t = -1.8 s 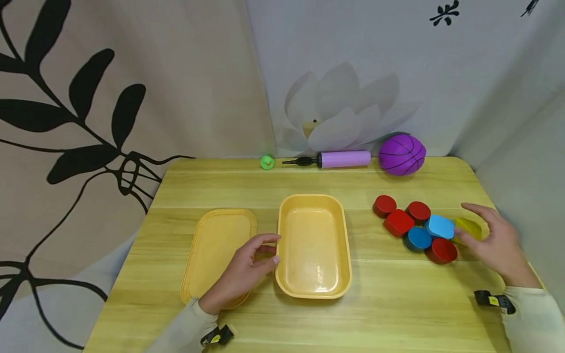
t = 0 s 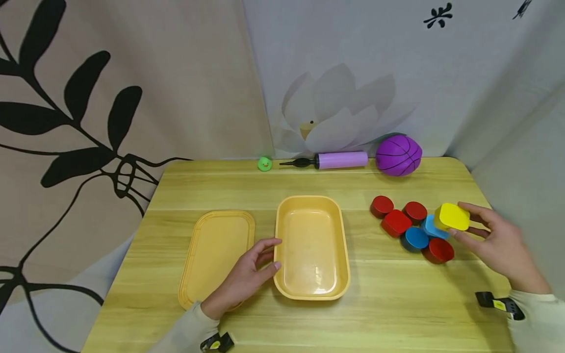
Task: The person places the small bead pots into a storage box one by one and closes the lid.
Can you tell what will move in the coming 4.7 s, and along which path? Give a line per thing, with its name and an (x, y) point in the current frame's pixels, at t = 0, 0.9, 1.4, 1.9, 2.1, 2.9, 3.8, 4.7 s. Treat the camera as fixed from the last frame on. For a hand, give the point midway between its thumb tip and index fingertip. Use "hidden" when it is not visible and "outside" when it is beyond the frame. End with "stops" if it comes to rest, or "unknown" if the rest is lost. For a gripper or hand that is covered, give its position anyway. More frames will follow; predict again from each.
yellow square bead pot: (452, 218) (366, 215) (333, 234) (305, 259) (297, 268) (294, 278) stops
right hand: (448, 216) (361, 216) (328, 232) (298, 261) (292, 270) (287, 275) (319, 239) (397, 217)

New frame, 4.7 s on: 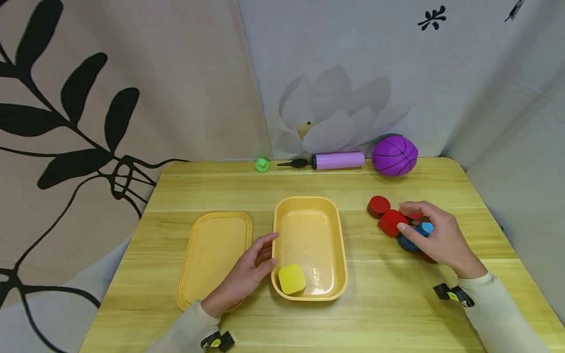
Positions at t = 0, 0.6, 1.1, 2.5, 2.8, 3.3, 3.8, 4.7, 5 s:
red round bead pot: (428, 258) (428, 258) (434, 249) (428, 242) (404, 237) (363, 235) (333, 243) (316, 277) (317, 279)
right hand: (394, 217) (434, 228) (432, 242) (423, 243) (398, 238) (356, 236) (325, 242) (307, 277) (307, 280)

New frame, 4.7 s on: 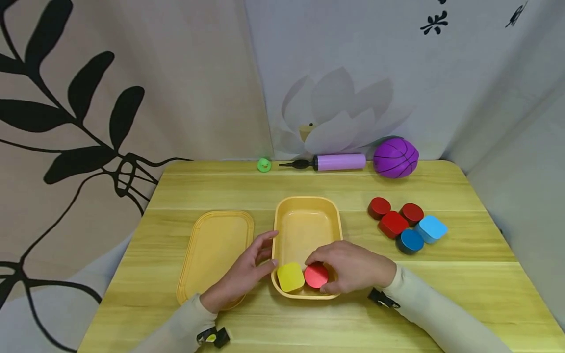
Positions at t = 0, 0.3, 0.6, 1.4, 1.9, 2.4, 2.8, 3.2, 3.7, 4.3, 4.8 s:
light blue square bead pot: (431, 229) (431, 229) (431, 229) (431, 229) (431, 229) (431, 229) (430, 228) (430, 229) (439, 222) (414, 208) (363, 210)
right hand: (307, 277) (308, 279) (308, 275) (332, 241) (368, 224) (409, 214) (425, 221) (425, 226) (435, 221) (411, 209) (360, 211)

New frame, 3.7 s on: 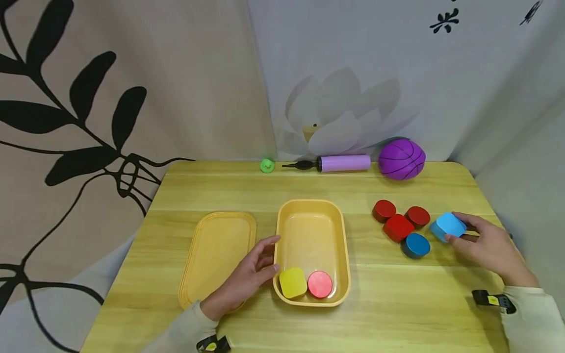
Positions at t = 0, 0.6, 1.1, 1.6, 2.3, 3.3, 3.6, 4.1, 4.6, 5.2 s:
light blue square bead pot: (448, 227) (422, 213) (369, 215) (330, 225) (301, 252) (296, 255) stops
right hand: (443, 225) (417, 212) (365, 215) (326, 226) (295, 253) (298, 248) (311, 240) (357, 222) (394, 207) (409, 206)

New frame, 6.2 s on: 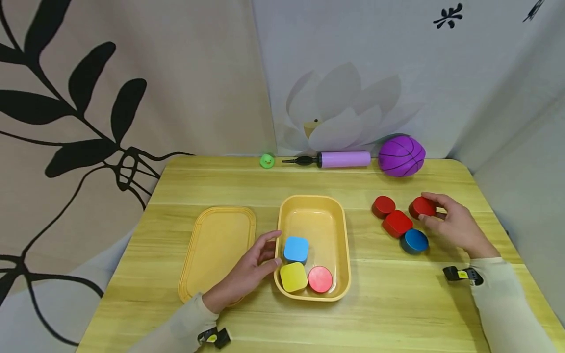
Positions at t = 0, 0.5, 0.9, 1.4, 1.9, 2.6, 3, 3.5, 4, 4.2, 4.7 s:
red round bead pot: (422, 208) (410, 202) (385, 204) (350, 216) (326, 238) (317, 256) stops
right hand: (415, 205) (403, 199) (377, 204) (342, 215) (317, 238) (309, 259) (309, 254) (325, 234) (366, 213) (386, 213) (411, 223)

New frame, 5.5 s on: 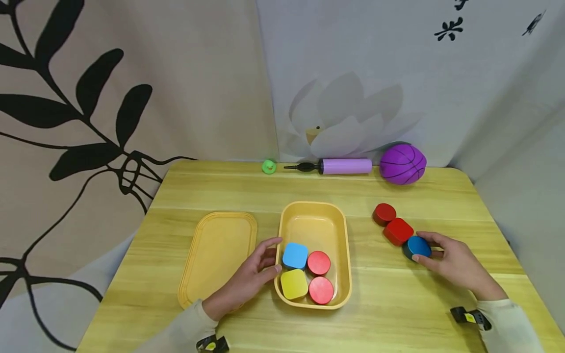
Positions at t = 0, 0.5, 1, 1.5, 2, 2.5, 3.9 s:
dark blue round bead pot: (417, 248) (426, 239) (406, 225) (373, 216) (337, 218) (310, 232) (294, 234)
right hand: (408, 244) (418, 237) (398, 224) (365, 214) (329, 218) (301, 231) (294, 225)

